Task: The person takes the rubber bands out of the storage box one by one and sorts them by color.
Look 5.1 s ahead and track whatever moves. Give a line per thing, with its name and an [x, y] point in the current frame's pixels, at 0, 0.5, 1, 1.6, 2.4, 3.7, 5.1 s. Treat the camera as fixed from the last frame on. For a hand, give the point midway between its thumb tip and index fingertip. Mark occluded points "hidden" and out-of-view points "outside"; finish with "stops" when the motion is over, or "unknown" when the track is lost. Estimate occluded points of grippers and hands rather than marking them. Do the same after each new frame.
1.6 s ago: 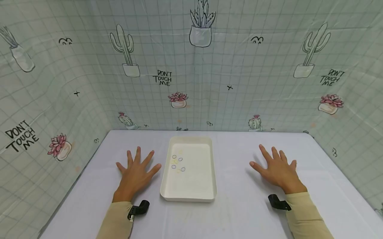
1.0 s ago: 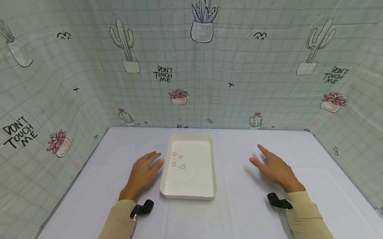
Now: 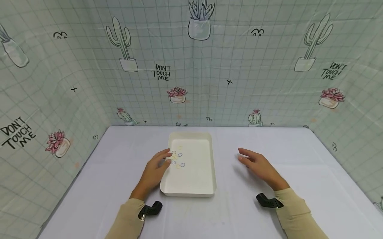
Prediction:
right hand: [239, 153] [234, 155] [229, 155] [220, 148] [208, 141] [187, 146] [183, 145]

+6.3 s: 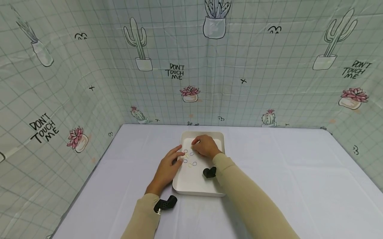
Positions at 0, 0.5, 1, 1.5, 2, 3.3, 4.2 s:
small yellow rubber band: [192, 146] [193, 145] [194, 144] [194, 143] [193, 142] [213, 142] [235, 145]
right hand: [194, 146] [195, 146] [197, 143] [195, 141] [195, 139] [214, 139] [237, 140]

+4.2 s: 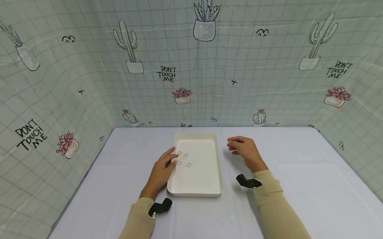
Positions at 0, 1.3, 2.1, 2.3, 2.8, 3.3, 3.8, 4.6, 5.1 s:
right hand: [229, 140] [232, 148] [230, 149] [230, 149] [230, 149] [230, 148] [229, 148] [231, 145] [223, 144]

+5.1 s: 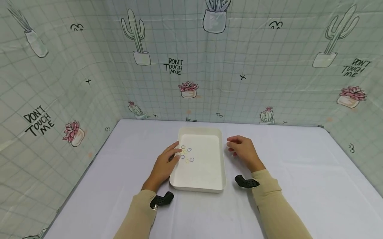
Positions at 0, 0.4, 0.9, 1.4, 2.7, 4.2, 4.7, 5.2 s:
right hand: [228, 141] [225, 141] [219, 136] [208, 136] [192, 144] [187, 150] [188, 149] [190, 145]

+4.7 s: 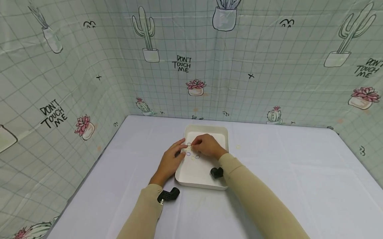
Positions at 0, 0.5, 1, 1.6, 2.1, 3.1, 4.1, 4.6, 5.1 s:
small yellow rubber band: [191, 147] [194, 144] [196, 141] [199, 138] [210, 138] [231, 140] [249, 144] stops
right hand: [194, 146] [196, 143] [197, 138] [201, 135] [211, 135] [232, 135] [250, 139] [252, 141] [251, 143]

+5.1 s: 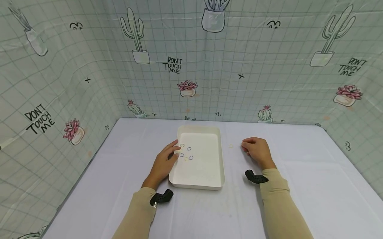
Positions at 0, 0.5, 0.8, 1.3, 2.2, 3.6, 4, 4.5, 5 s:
right hand: [243, 142] [243, 142] [242, 143] [242, 144] [244, 139] [225, 139] [220, 140] [215, 140] [207, 140]

